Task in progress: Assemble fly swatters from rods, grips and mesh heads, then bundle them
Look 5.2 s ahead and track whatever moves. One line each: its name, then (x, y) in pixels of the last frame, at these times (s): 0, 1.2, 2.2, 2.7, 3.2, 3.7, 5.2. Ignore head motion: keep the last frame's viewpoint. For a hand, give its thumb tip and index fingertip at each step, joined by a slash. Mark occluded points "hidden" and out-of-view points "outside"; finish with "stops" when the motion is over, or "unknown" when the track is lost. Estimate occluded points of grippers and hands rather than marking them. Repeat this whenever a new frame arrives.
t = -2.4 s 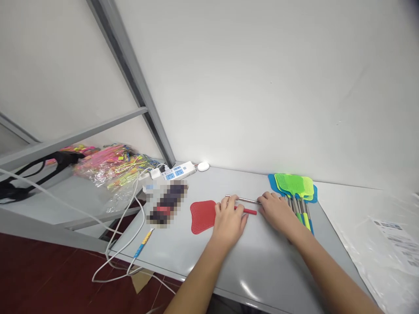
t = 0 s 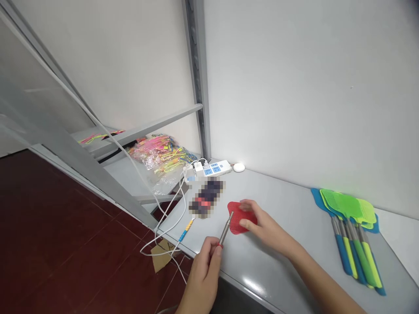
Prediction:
red mesh swatter head: (241, 217) (339, 230) (388, 269) (386, 267) (390, 275) (396, 270) (401, 261)
telescopic metal rod: (225, 229) (290, 231) (313, 253) (310, 249) (314, 253) (318, 243) (323, 253)
red handle grip: (213, 255) hidden hidden hidden hidden (275, 225) (273, 246)
left hand: (222, 247)/(225, 255) (286, 241)/(293, 248) (292, 252)/(299, 247) (288, 248)/(296, 245) (290, 249)/(298, 247) (284, 236)/(299, 235) (326, 256)/(318, 259)
right hand: (242, 222)/(240, 205) (345, 241)/(349, 260) (376, 278)/(370, 304) (380, 275)/(371, 301) (378, 278)/(372, 302) (383, 271)/(379, 303) (376, 259)/(367, 276)

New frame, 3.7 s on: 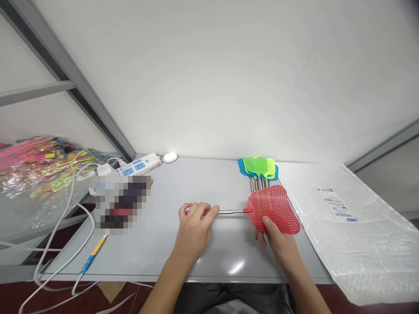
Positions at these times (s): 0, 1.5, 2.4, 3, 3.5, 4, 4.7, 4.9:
red mesh swatter head: (273, 210) (273, 204) (271, 210) (274, 215) (281, 208) (269, 211) (273, 206) (276, 203)
telescopic metal rod: (230, 212) (232, 220) (234, 222) (236, 223) (224, 219) (231, 220) (234, 218) (239, 215)
red handle grip: (195, 211) (189, 234) (186, 236) (184, 238) (171, 238) (177, 235) (184, 233) (187, 233)
left hand: (203, 219)/(217, 211) (231, 222)/(229, 226) (231, 224)/(231, 227) (233, 226)/(231, 230) (221, 223)/(222, 225) (230, 223)/(228, 226) (236, 220)/(234, 232) (244, 220)/(242, 225)
right hand: (264, 215)/(263, 240) (258, 210)/(256, 224) (257, 215)/(258, 236) (261, 219)/(259, 235) (268, 214)/(266, 227) (255, 214)/(254, 232) (254, 213)/(258, 237) (257, 211)/(260, 233)

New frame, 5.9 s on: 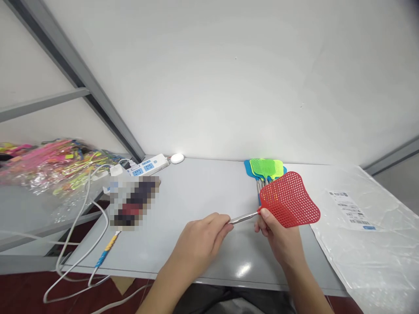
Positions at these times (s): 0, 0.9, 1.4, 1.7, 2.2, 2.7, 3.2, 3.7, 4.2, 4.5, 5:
red mesh swatter head: (289, 200) (315, 207) (326, 202) (366, 207) (396, 205) outside outside hidden hidden hidden hidden
telescopic metal rod: (244, 217) (234, 230) (255, 225) (269, 223) (253, 213) (264, 217) (281, 207) (331, 218) (329, 220) (321, 221) (319, 216)
red handle grip: hidden (178, 249) (176, 257) (174, 247) (144, 221) (150, 207) (136, 201) (174, 210) (201, 215) (192, 231) (213, 234)
left hand: (229, 226)/(230, 229) (196, 243)/(191, 259) (229, 239)/(227, 240) (226, 235)/(217, 243) (194, 219)/(185, 218) (228, 213)/(214, 217) (202, 197)/(198, 206) (216, 208)/(213, 218) (187, 210)/(186, 224) (162, 210)/(185, 211) (185, 214)/(204, 236)
right hand: (262, 208)/(260, 215) (276, 213)/(272, 212) (243, 226)/(237, 231) (275, 219)/(266, 223) (293, 209)/(285, 209) (294, 217)/(285, 216) (348, 206)/(336, 206) (317, 208)/(302, 214) (337, 206)/(327, 216) (328, 205)/(319, 217) (285, 209)/(271, 216)

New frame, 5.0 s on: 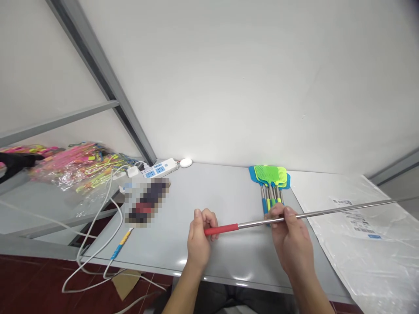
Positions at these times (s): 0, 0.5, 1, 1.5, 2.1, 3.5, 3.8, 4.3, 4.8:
red mesh swatter head: hidden hidden (386, 206) (371, 197) (347, 203) (307, 195) (315, 184) (290, 162) (279, 168)
telescopic metal rod: (318, 213) (331, 209) (267, 217) (258, 212) (254, 211) (258, 207) (277, 204) (284, 187) (280, 185)
red handle grip: (221, 229) (217, 233) (174, 226) (164, 221) (188, 215) (233, 213) (252, 217) (283, 216) (284, 210)
left hand: (196, 210)/(213, 231) (210, 218)/(210, 240) (165, 211)/(166, 229) (151, 206)/(155, 221) (177, 199)/(181, 214) (222, 204)/(225, 222) (254, 220)/(246, 234) (282, 200)/(276, 216) (280, 192)/(275, 204)
right hand: (287, 208)/(274, 214) (258, 215)/(244, 206) (329, 198)/(314, 206) (347, 196)/(319, 192) (304, 198)/(278, 191) (289, 204)/(287, 215) (305, 194)/(300, 208) (296, 196)/(289, 193) (290, 199)/(285, 201)

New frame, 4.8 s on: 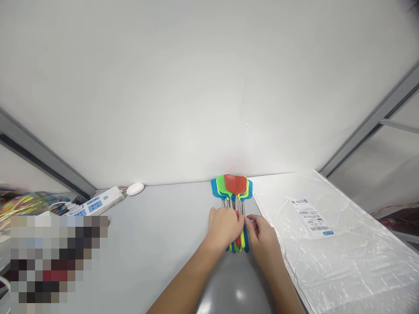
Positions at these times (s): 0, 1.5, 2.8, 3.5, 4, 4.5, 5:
red mesh swatter head: (236, 184) (199, 203) (187, 202) (183, 200) (183, 200) (191, 198) (185, 199)
telescopic metal rod: (237, 204) (178, 220) (161, 206) (156, 205) (156, 205) (166, 202) (161, 204)
red handle grip: (238, 237) hidden hidden (133, 210) (133, 210) (147, 205) (142, 207)
bunch of green and blue fly swatters: (232, 200) (185, 220) (170, 209) (167, 207) (167, 207) (173, 204) (169, 205)
left hand: (239, 212)/(235, 227) (179, 229)/(187, 211) (169, 215)/(173, 196) (192, 272)/(196, 238) (145, 218)/(147, 207) (128, 201)/(131, 195) (131, 203)/(133, 196)
right hand: (247, 220)/(246, 220) (170, 261)/(164, 255) (212, 245)/(216, 227) (211, 248)/(222, 223) (213, 243)/(221, 222) unknown

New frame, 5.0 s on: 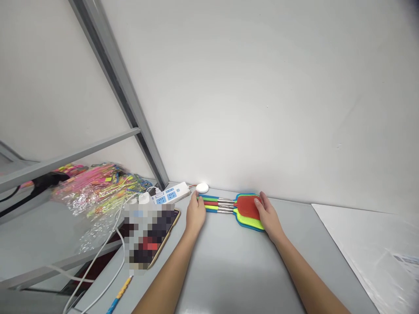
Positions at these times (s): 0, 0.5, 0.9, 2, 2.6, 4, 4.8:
red mesh swatter head: (249, 207) (253, 209) (254, 210) (268, 219) (270, 230) (280, 216) (299, 303)
telescopic metal rod: (226, 205) (230, 209) (234, 209) (244, 216) (240, 222) (246, 215) (260, 294)
red handle grip: (210, 203) (214, 207) (204, 207) (214, 215) (218, 219) (218, 217) (230, 291)
bunch of green and blue fly swatters: (233, 208) (237, 211) (238, 212) (248, 219) (252, 227) stops
left hand: (200, 196)/(199, 190) (206, 202)/(205, 194) (241, 218)/(236, 199) (253, 226)/(246, 211) (260, 276)/(259, 248) (246, 217)/(253, 218) (261, 257)/(258, 227)
right hand: (256, 199)/(261, 191) (261, 203)/(262, 194) (264, 201)/(263, 195) (278, 258)/(281, 241) (287, 285)/(292, 260) (288, 288)/(290, 262) (303, 298)/(297, 269)

